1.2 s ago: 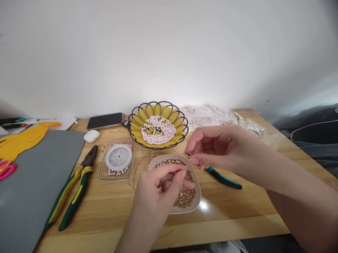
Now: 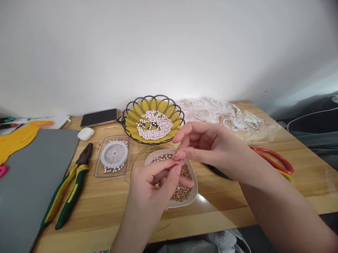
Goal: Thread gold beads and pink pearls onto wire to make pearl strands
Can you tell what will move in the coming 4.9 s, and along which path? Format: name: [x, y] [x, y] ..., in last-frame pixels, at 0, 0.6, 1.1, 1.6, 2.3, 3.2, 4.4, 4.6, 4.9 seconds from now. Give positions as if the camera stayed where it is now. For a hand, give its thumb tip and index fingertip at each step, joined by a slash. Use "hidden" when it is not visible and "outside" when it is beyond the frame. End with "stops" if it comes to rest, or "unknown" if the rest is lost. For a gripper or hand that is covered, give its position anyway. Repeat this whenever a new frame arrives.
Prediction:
thin beading wire: [177, 159] [178, 161] [180, 162] [181, 163] [181, 164] [184, 167] [177, 182] [177, 180] [176, 179]
small gold bead: [175, 156] [176, 157] [179, 159] [181, 161] [181, 162] hidden hidden hidden hidden
left hand: [181, 167]/[188, 163] [184, 168]/[191, 165] [183, 168]/[189, 168] [185, 170]/[192, 171] [186, 170]/[193, 172] [180, 173]/[187, 176] [170, 183]/[178, 191] [170, 182]/[181, 188] [167, 179]/[174, 179]
right hand: [173, 154]/[174, 144] [176, 156]/[173, 144] [178, 162]/[173, 146] [181, 164]/[173, 146] [179, 164]/[169, 143] [182, 160]/[180, 163] [178, 179]/[180, 189] [178, 179]/[180, 188] [179, 178]/[181, 185]

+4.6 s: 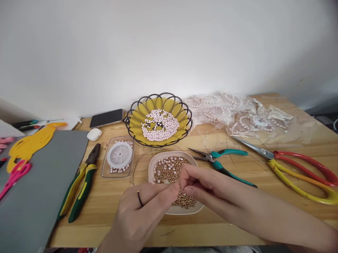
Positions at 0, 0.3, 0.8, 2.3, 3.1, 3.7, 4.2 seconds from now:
thin beading wire: [181, 188] [179, 186] [179, 187] [178, 186] [181, 185] [186, 183] [188, 178]
left hand: [172, 190]/[185, 197] [169, 186]/[178, 186] [169, 190]/[176, 186] [169, 184]/[173, 192] [172, 183]/[177, 190] [178, 181]/[184, 185] [183, 185]/[189, 180]
right hand: [182, 187]/[184, 196] [183, 185]/[185, 193] [182, 185]/[185, 192] [187, 183]/[192, 193] [187, 181]/[192, 190] [190, 181]/[191, 190] [191, 178]/[194, 190]

